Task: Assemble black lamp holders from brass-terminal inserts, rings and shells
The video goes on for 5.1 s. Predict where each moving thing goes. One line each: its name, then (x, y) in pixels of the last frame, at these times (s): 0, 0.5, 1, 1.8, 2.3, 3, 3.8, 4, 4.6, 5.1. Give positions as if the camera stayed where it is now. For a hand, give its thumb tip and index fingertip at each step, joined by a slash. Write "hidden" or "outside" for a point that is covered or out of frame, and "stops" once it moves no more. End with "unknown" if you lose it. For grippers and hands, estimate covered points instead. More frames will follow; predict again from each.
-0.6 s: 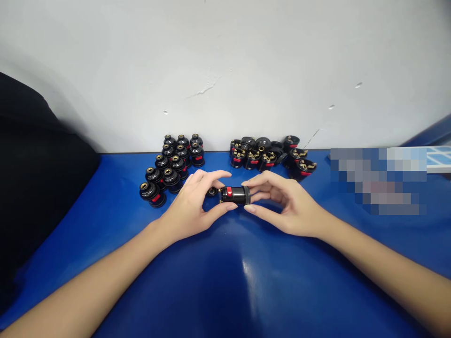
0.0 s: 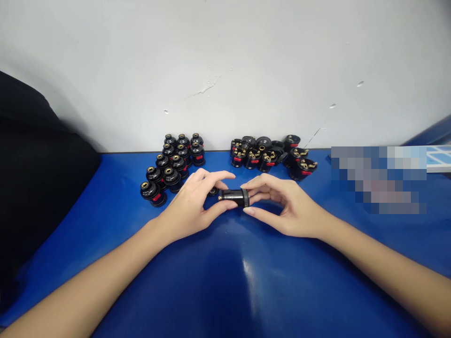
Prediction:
black socket body with red switch: (233, 197) (233, 196) (234, 196) (235, 196) (235, 195) (233, 192) (236, 193) (235, 192) (240, 184) (238, 190)
black threaded ring: (246, 197) (248, 196) (247, 197) (249, 196) (248, 196) (247, 193) (251, 196) (249, 194) (253, 186) (251, 191)
left hand: (231, 203)/(234, 178) (235, 210)/(233, 173) (236, 210)/(233, 174) (234, 205)/(233, 176) (233, 201)/(230, 175) (232, 199)/(229, 176) (235, 204)/(236, 188) (233, 203)/(233, 183) (224, 198)/(224, 177) (235, 205)/(228, 180)
right hand: (245, 212)/(241, 192) (246, 211)/(242, 190) (245, 211)/(242, 190) (246, 210)/(246, 192) (246, 209)/(243, 193) (245, 208)/(242, 184) (248, 209)/(244, 190) (246, 206)/(243, 190) (250, 199)/(249, 181) (250, 203)/(246, 190)

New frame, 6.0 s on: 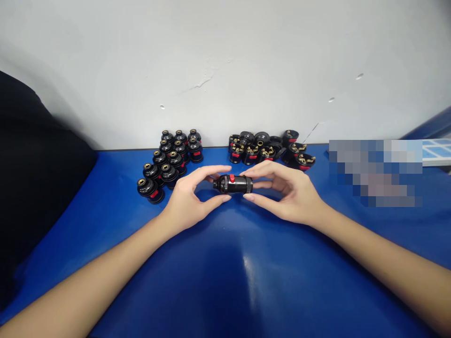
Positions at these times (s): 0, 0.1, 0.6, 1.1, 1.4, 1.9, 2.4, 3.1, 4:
black threaded ring: (249, 185) (249, 184) (246, 190) (247, 189) (247, 190) (249, 188) (248, 190) (236, 183) hidden
left hand: (231, 198)/(230, 169) (231, 195)/(228, 167) (228, 193)/(228, 181) (231, 199)/(229, 174) (229, 201)/(230, 182) (230, 197)/(230, 175) (231, 199)/(231, 181) (228, 190)/(226, 173) (204, 177)/(208, 166)

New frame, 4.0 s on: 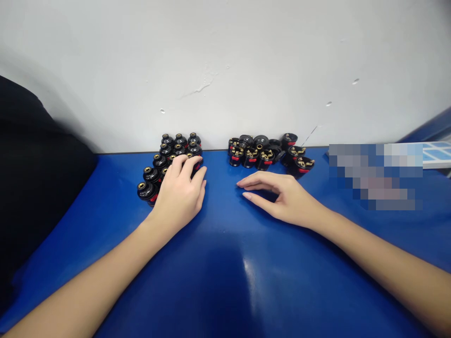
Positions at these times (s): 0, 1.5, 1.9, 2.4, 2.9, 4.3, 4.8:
black socket body with red switch: (266, 160) (264, 163) (251, 179) (234, 190) (232, 196) stops
left hand: (203, 181)/(207, 169) (219, 199)/(224, 182) (219, 199)/(223, 180) (228, 205)/(228, 184) (231, 207)/(232, 192) (222, 190)/(225, 186) (221, 189)/(225, 185)
right hand: (244, 196)/(238, 189) (266, 167)/(265, 165) (254, 182)/(258, 179) (244, 203)/(244, 192) (251, 192)/(243, 193) (265, 150)/(258, 148) (247, 140)/(242, 136)

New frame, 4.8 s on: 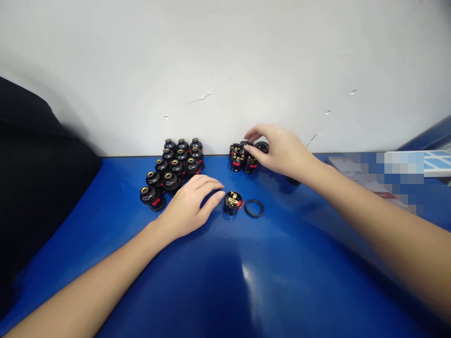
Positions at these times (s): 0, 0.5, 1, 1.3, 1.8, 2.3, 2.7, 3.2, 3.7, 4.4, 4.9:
black threaded ring: (254, 207) (254, 207) (254, 207) (254, 207) (249, 199) (248, 198) (250, 203) stops
black domed cap: (247, 146) (218, 176) (216, 187) (214, 187) hidden hidden hidden (213, 186) stops
left hand: (222, 194)/(226, 190) (223, 191)/(216, 165) (218, 195)/(218, 179) (215, 196)/(217, 181) (230, 212)/(238, 191) (233, 208)/(234, 188) (240, 209)/(232, 198) (236, 216)/(236, 200) (233, 205)/(237, 199) (238, 220)/(244, 197) (230, 203)/(232, 197)
right hand: (248, 146)/(244, 142) (227, 175)/(221, 173) (247, 179)/(238, 182) (247, 217)/(245, 199) (250, 205)/(241, 193) (251, 211)/(245, 191) (251, 213)/(247, 201) (247, 218)/(243, 199) (248, 220)/(243, 200) (248, 220)/(242, 196) (249, 221)/(245, 196)

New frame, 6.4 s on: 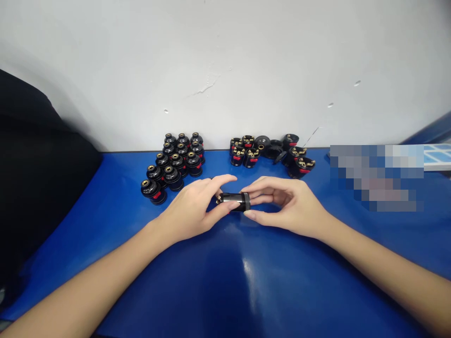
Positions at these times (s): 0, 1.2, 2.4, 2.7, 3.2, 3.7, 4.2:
left hand: (235, 205)/(236, 180) (231, 203)/(230, 169) (235, 209)/(232, 169) (235, 204)/(231, 171) (239, 219)/(231, 165) (239, 216)/(230, 166) (236, 209)/(231, 163)

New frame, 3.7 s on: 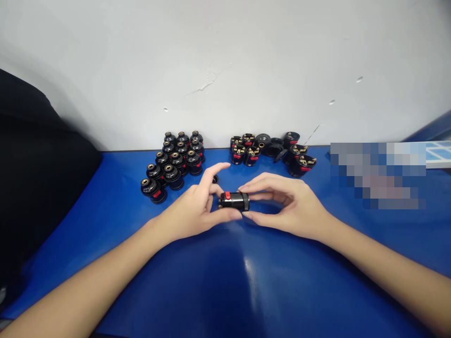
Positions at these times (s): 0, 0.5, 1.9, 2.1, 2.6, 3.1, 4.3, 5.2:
black socket body with red switch: (232, 201) (231, 202) (232, 195) (234, 197) (235, 198) (238, 190) (240, 186) (239, 192)
black threaded ring: (246, 202) (245, 204) (246, 196) (247, 197) (247, 199) (252, 191) (253, 187) (251, 193)
black domed cap: (214, 180) (214, 180) (214, 180) (214, 180) (214, 180) hidden (220, 193) (225, 192)
left hand: (239, 215)/(230, 165) (237, 208)/(231, 162) (239, 204)/(227, 173) (239, 207)/(233, 180) (237, 208)/(242, 193) (226, 192)/(230, 173) (225, 203)/(231, 165) (230, 186)/(238, 184)
right hand: (246, 215)/(240, 195) (247, 215)/(240, 196) (245, 215)/(239, 187) (245, 212)/(238, 190) (246, 210)/(239, 193) (246, 204)/(243, 184) (249, 199)/(246, 180) (249, 207)/(245, 186)

